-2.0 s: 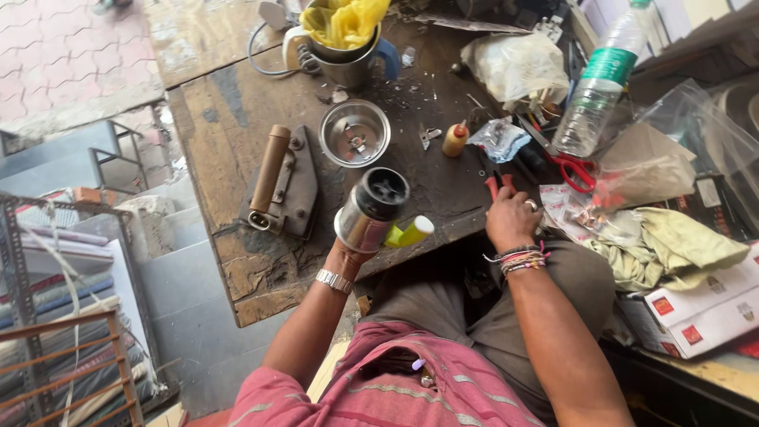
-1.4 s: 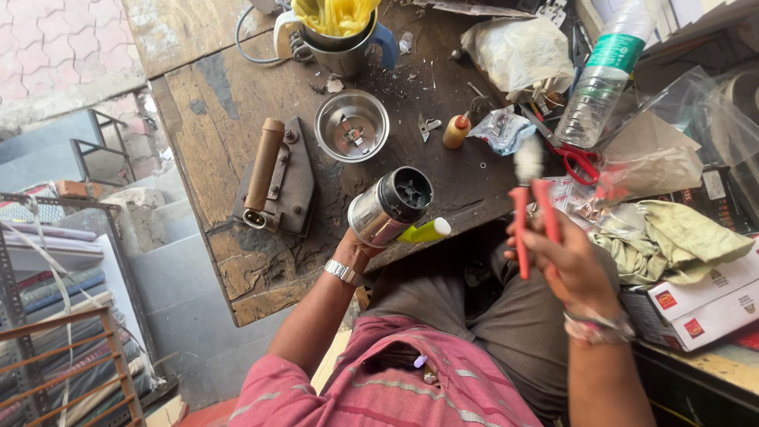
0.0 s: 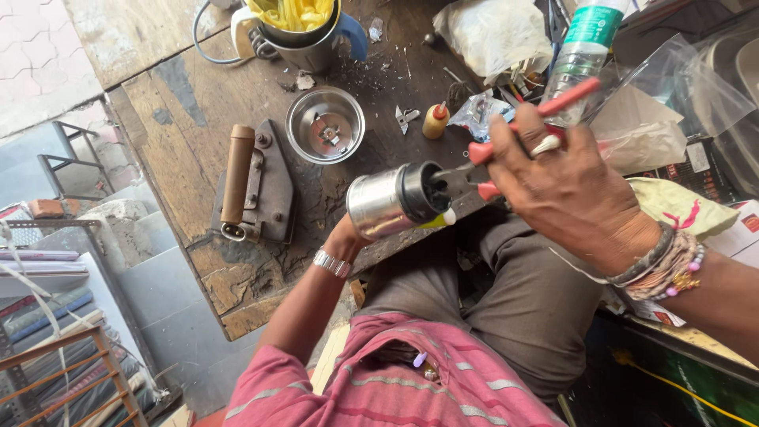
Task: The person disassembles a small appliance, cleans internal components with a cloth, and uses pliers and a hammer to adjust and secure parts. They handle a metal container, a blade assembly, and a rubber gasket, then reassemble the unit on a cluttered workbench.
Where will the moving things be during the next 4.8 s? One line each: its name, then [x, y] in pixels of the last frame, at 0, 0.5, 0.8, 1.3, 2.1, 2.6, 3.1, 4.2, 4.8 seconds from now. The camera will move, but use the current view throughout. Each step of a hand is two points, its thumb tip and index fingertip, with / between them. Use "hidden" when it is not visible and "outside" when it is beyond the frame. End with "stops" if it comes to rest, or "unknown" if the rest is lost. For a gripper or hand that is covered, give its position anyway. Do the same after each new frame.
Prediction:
steel mixer jar with black base: [397, 200] [423, 223] [369, 204] [380, 196] [394, 192] [394, 192] [402, 195] [382, 206] [411, 189]
red-handled pliers: [492, 166] [528, 229] [491, 192] [484, 183] [517, 182] stops
round black coupler: [435, 190] hidden hidden hidden hidden hidden hidden [467, 161] [467, 161]
left hand: [407, 206]/[412, 180] [417, 240]/[431, 198] [370, 211]/[375, 185] [377, 200]/[386, 181] [402, 202]/[405, 181] [404, 200]/[406, 180] [403, 201]/[404, 186] [404, 215]/[400, 189] [402, 181]/[413, 173]
right hand: [522, 172]/[499, 145] [569, 242]/[517, 237] [517, 204]/[502, 189] [457, 201]/[455, 172] [430, 202]/[447, 149] [432, 199]/[452, 147] [442, 178]/[440, 164] [485, 156]/[480, 154] [428, 206]/[451, 140]

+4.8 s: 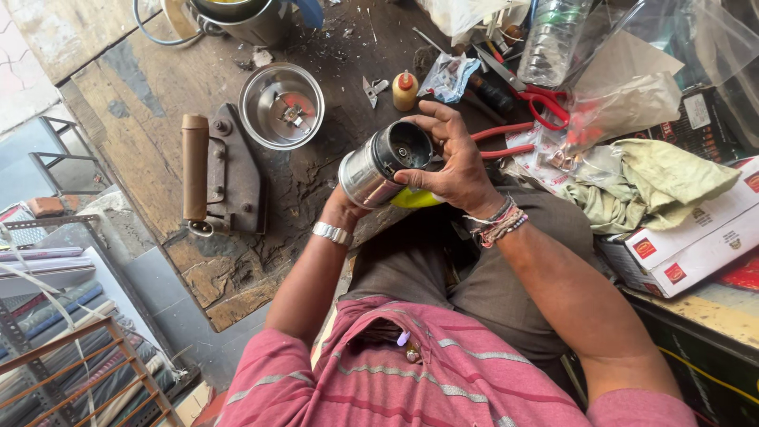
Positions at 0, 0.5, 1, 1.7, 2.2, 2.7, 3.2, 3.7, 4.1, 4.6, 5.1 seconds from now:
steel mixer jar with black base: [384, 164] [412, 144] [401, 161] [386, 165] [372, 157] [372, 157] [372, 157] [372, 157] [372, 157] [359, 128] [354, 131]
dirty khaki cloth: hidden [327, 180] [292, 193] [334, 210] [334, 210] [334, 210] [334, 210] [305, 200] [300, 207] [300, 207] [340, 182]
worn small mixer blade: hidden hidden [351, 156] [332, 154] [334, 169] [325, 154] [423, 138] [434, 119] [434, 122] [452, 113] [442, 126]
threaded metal blade shaft: hidden hidden [359, 157] [343, 159] [342, 163] [370, 152] [404, 137] [418, 122] [419, 125] [435, 117] [428, 130]
left hand: [380, 154]/[392, 145] [323, 186]/[328, 175] [295, 221]/[260, 170] [329, 151]/[326, 166] [319, 162]/[315, 158] [329, 169]/[322, 170] [404, 155]/[414, 158] [367, 230]/[349, 163] [395, 199]/[359, 147] [374, 150]/[337, 106] [328, 197]/[328, 184]
right hand: [401, 181]/[422, 107] [401, 165]/[427, 101] [400, 180]/[416, 120] [387, 190]/[397, 128] [390, 180]/[391, 130] [410, 159]/[411, 143] [422, 141]/[422, 132] [434, 129]/[435, 118] [437, 132]/[439, 121] [450, 124]/[451, 115] [442, 133]/[445, 124]

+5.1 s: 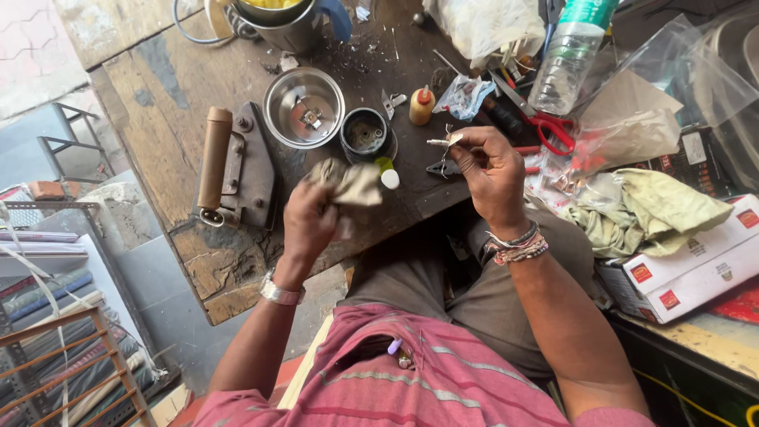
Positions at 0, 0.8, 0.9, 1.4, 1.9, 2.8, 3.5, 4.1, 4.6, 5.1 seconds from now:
red-handled pliers: [463, 166] [478, 167] [477, 166] [475, 155] [476, 170] [461, 125] [453, 200] [474, 168] [482, 160] [478, 160]
dirty khaki cloth: [346, 186] [392, 131] [394, 126] [385, 130] [376, 132] [394, 122] [395, 84] [327, 195] [308, 203] [308, 203]
worn small mixer blade: [452, 140] [383, 124] [386, 127] [381, 127] [374, 126] hidden hidden [413, 145] [418, 129] [407, 122]
threaded metal blade shaft: [438, 142] hidden hidden hidden hidden hidden hidden [403, 141] [410, 126] [408, 131]
left hand: [332, 201]/[334, 188] [357, 126]/[379, 120] [357, 119]/[383, 117] [351, 120]/[376, 115] [344, 119]/[369, 118] [369, 112]/[389, 104] [365, 101]/[379, 100] [341, 193]/[322, 168] [405, 104]/[399, 140] [405, 108]/[399, 132]
right hand: [451, 147]/[455, 139] [504, 165]/[497, 159] [499, 167]/[495, 159] [489, 179]/[488, 160] [489, 192]/[487, 165] [470, 143]/[493, 84] [462, 229]/[433, 198] [493, 190]/[471, 170] [494, 174]/[481, 155] [489, 176]/[477, 158]

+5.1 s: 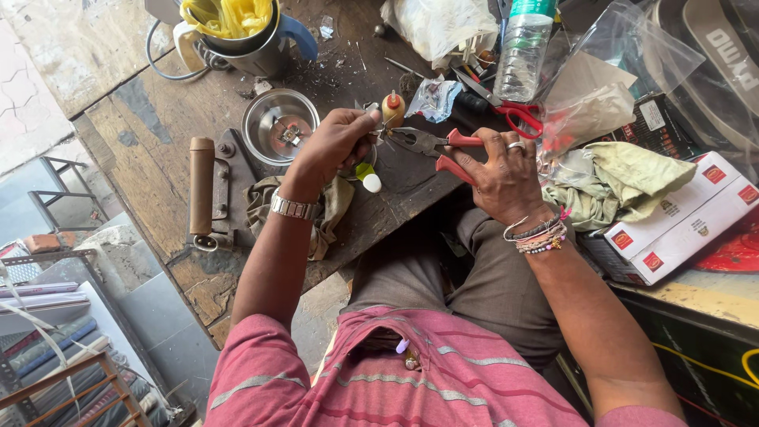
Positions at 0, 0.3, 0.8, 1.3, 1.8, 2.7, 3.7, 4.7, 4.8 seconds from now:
red-handled pliers: [451, 151] [453, 151] [451, 168] [497, 152] [517, 154] stops
worn small mixer blade: [379, 125] [377, 121] [375, 177] [397, 193] [406, 177] [405, 168] [415, 150] hidden hidden
threaded metal blade shaft: [382, 133] [384, 131] [380, 178] [400, 195] [413, 180] [410, 170] [412, 151] [394, 150] [388, 154]
left hand: [375, 112]/[374, 136] [374, 114]/[374, 122] [366, 179]/[371, 178] [389, 202]/[393, 195] [399, 187]/[403, 183] [401, 176]/[411, 187] [411, 158]/[404, 157] [395, 158]/[392, 159] [389, 164]/[387, 163]
right hand: [465, 166]/[450, 149] [471, 165]/[452, 149] [472, 177]/[455, 165] [522, 161]/[517, 159] [426, 191]/[425, 176] [422, 176]/[430, 174] [422, 164]/[436, 168] [442, 142]/[449, 144] [439, 162]/[450, 164]

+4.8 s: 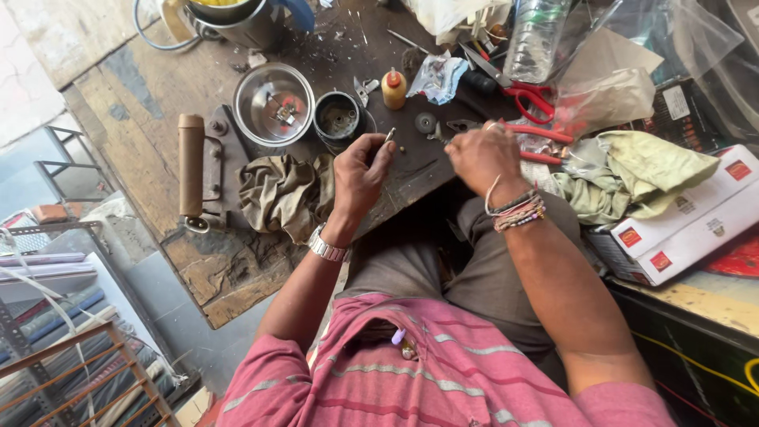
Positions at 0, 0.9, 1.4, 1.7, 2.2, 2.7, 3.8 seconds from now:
threaded metal blade shaft: [390, 135] [395, 140] [382, 125] [377, 79] [379, 67] [404, 68] [408, 92]
small printed plastic packet: [438, 78] [431, 78] [430, 69] [421, 67] [423, 73] [433, 66] [442, 155]
left hand: [390, 146]/[389, 145] [395, 147]/[391, 139] [384, 135]/[385, 129] [376, 90]/[386, 87] [384, 81]/[388, 77] [405, 81]/[401, 73] [407, 105]/[407, 92]
right hand: [445, 145]/[456, 147] [440, 80]/[451, 77] [451, 72]/[438, 64] [442, 92]/[434, 85] [441, 83]/[437, 73] [445, 84]/[437, 76] [444, 73]/[447, 64]

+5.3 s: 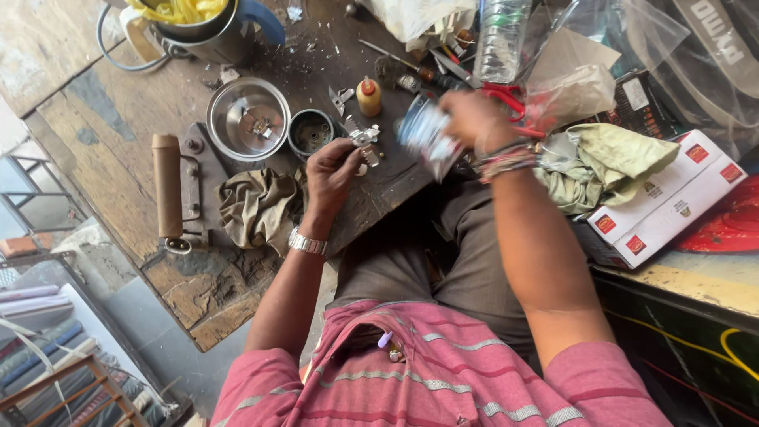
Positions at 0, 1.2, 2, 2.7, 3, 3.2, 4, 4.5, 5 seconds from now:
dirty khaki cloth: [260, 209] [260, 209] [260, 209] [260, 209] [260, 209] [260, 209] [256, 208] [292, 208] [360, 126]
threaded metal blade shaft: [359, 141] [391, 127] [387, 124] [385, 123] [385, 123] [384, 125] [405, 99] [406, 94] hidden
small printed plastic packet: [428, 134] [454, 62] stops
shiny mixer blade: [363, 139] [391, 128] [387, 126] [387, 124] [386, 124] [386, 126] [412, 92] [420, 84] hidden
left hand: [360, 152]/[362, 148] [391, 138]/[389, 125] [387, 136]/[388, 124] [387, 135]/[388, 123] [387, 136]/[388, 125] [386, 138]/[389, 129] [333, 157]/[323, 154] [295, 216]/[296, 197] [351, 127]/[364, 111]
right hand: [446, 130]/[444, 108] [398, 124]/[396, 114] [391, 125]/[389, 111] [390, 127]/[387, 113] [387, 126]/[395, 118] [387, 128]/[392, 120] [415, 93]/[421, 91] [429, 83]/[424, 83] [393, 131]/[395, 108]

